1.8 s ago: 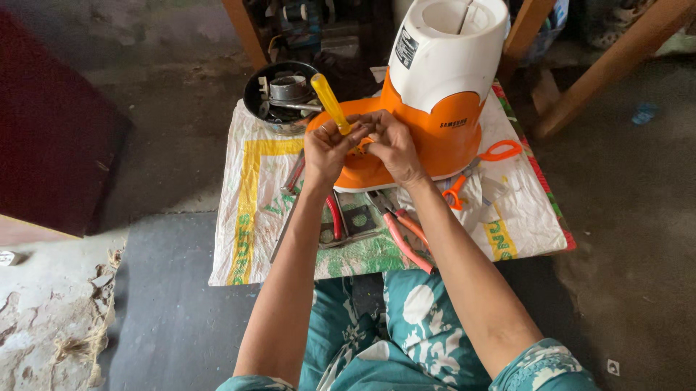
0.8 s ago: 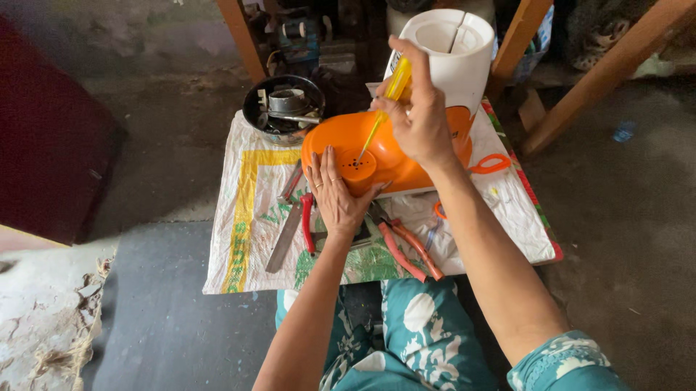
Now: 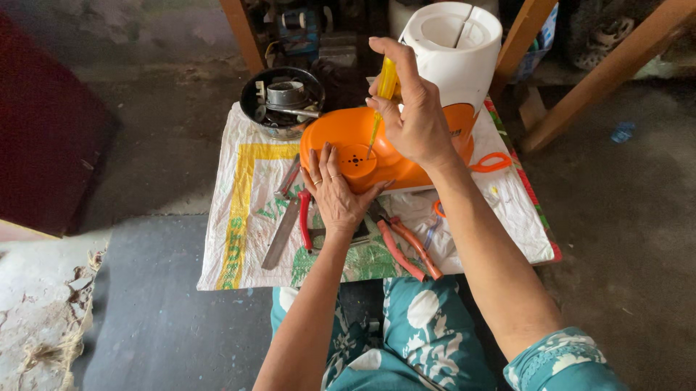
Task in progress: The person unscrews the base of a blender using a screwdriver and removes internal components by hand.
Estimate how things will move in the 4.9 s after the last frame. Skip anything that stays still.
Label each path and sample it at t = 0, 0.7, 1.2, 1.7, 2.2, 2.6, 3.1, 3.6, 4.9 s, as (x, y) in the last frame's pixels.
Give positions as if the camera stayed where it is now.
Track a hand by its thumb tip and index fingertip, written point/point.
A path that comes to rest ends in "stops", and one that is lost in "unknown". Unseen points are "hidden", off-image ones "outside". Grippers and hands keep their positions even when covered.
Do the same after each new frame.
yellow-handled screwdriver: (381, 106) (364, 123) (369, 115) (369, 115) (378, 116) (377, 116) (375, 116) (383, 115) (354, 120)
right hand: (371, 96)/(377, 44) (353, 116)/(354, 79) (357, 104)/(369, 70) (351, 106)/(362, 84) (362, 105)/(380, 82) (358, 106)/(385, 90) (356, 105)/(378, 87) (365, 98)/(393, 83) (343, 113)/(354, 90)

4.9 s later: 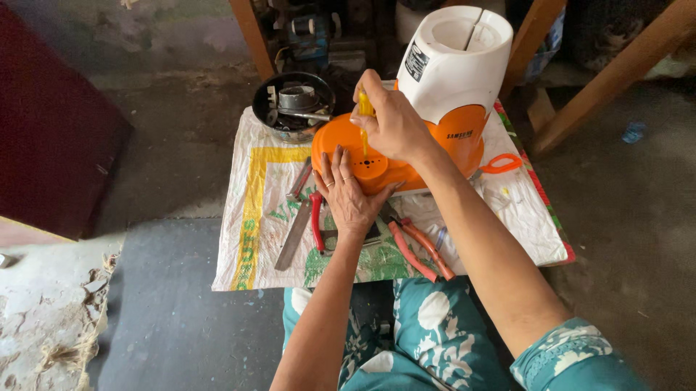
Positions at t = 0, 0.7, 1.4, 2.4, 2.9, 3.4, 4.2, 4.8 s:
yellow-handled screwdriver: (364, 123) (379, 118) (370, 116) (371, 127) (374, 127) stops
right hand: (353, 116)/(365, 94) (350, 115)/(383, 128) (362, 137)/(374, 138) (361, 141)/(369, 138) stops

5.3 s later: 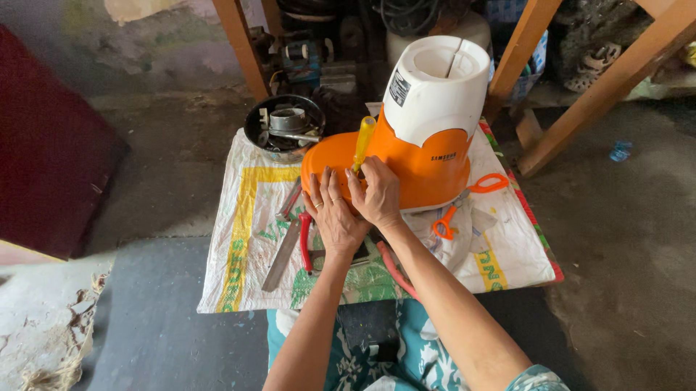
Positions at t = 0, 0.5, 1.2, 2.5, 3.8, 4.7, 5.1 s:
yellow-handled screwdriver: (360, 155) (359, 155) (370, 123) (339, 130) (342, 143) (343, 144) (341, 138)
left hand: (374, 206)/(336, 171) (371, 200)/(333, 169) (327, 151)/(327, 143) (351, 169)/(347, 161) (357, 175)/(356, 162) (361, 175)/(356, 165) (350, 172)/(353, 163)
right hand: (348, 168)/(356, 167) (348, 170)/(357, 169) (353, 151)/(360, 153) (338, 152)/(350, 148) (328, 132)/(312, 108) (322, 129)/(336, 112) (318, 122)/(330, 97)

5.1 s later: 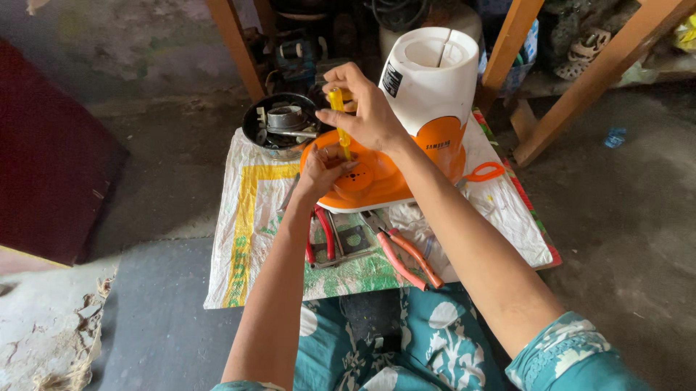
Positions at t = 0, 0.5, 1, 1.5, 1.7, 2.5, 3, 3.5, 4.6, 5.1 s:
yellow-handled screwdriver: (341, 129) (358, 134) (358, 131) (354, 127) (356, 128) (352, 120) (349, 132) (334, 139) (352, 137) (353, 138)
right hand: (319, 112)/(330, 87) (331, 103)/(346, 108) (352, 82)/(351, 103) (345, 100)/(345, 101) (343, 111)/(350, 106) (333, 95)/(350, 88) (330, 125)/(351, 109) (334, 112)/(332, 88) (314, 117)/(331, 112) (344, 68)/(339, 97)

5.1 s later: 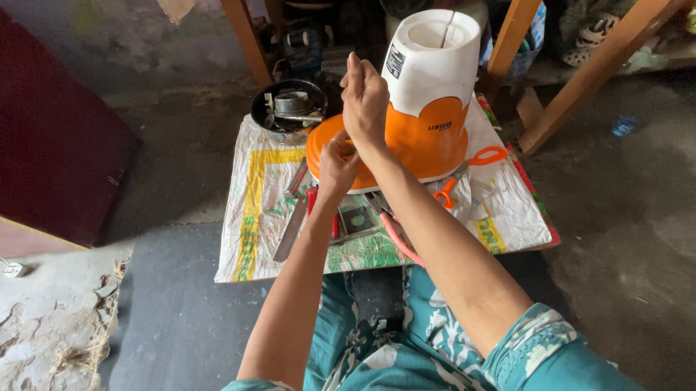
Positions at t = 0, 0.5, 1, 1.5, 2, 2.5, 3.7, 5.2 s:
left hand: (361, 149)/(360, 139) (367, 149)/(352, 154) (365, 140)/(362, 141) (368, 146)/(362, 144) (358, 126)/(355, 118) (371, 129)/(368, 117) (377, 125)/(353, 103) (370, 130)/(349, 95)
right hand: (351, 56)/(345, 84) (338, 82)/(335, 96) (350, 66)/(350, 94) (356, 61)/(350, 93) (362, 67)/(354, 93) (348, 71)/(339, 94) (346, 105)/(355, 101) (338, 108)/(367, 94)

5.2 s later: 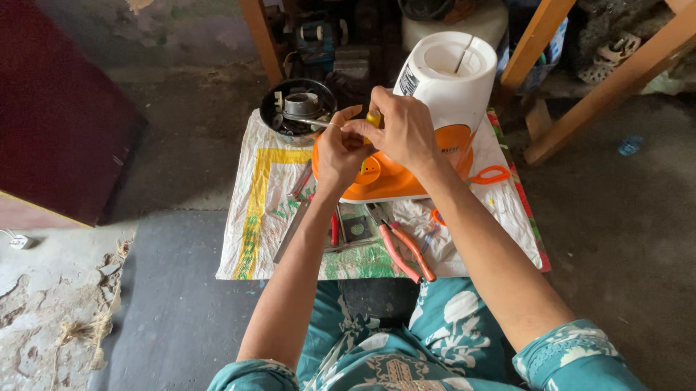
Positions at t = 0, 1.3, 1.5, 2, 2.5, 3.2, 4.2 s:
left hand: (378, 145)/(359, 109) (359, 140)/(358, 135) (366, 143)/(362, 139) (362, 138)/(361, 136) (364, 143)/(362, 145) (366, 144)/(361, 143) (385, 131)/(379, 120)
right hand: (347, 127)/(377, 114) (347, 135)/(359, 114) (350, 135)/(357, 118) (359, 140)/(354, 121) (348, 134)/(370, 116) (348, 131)/(369, 119) (360, 99)/(393, 96)

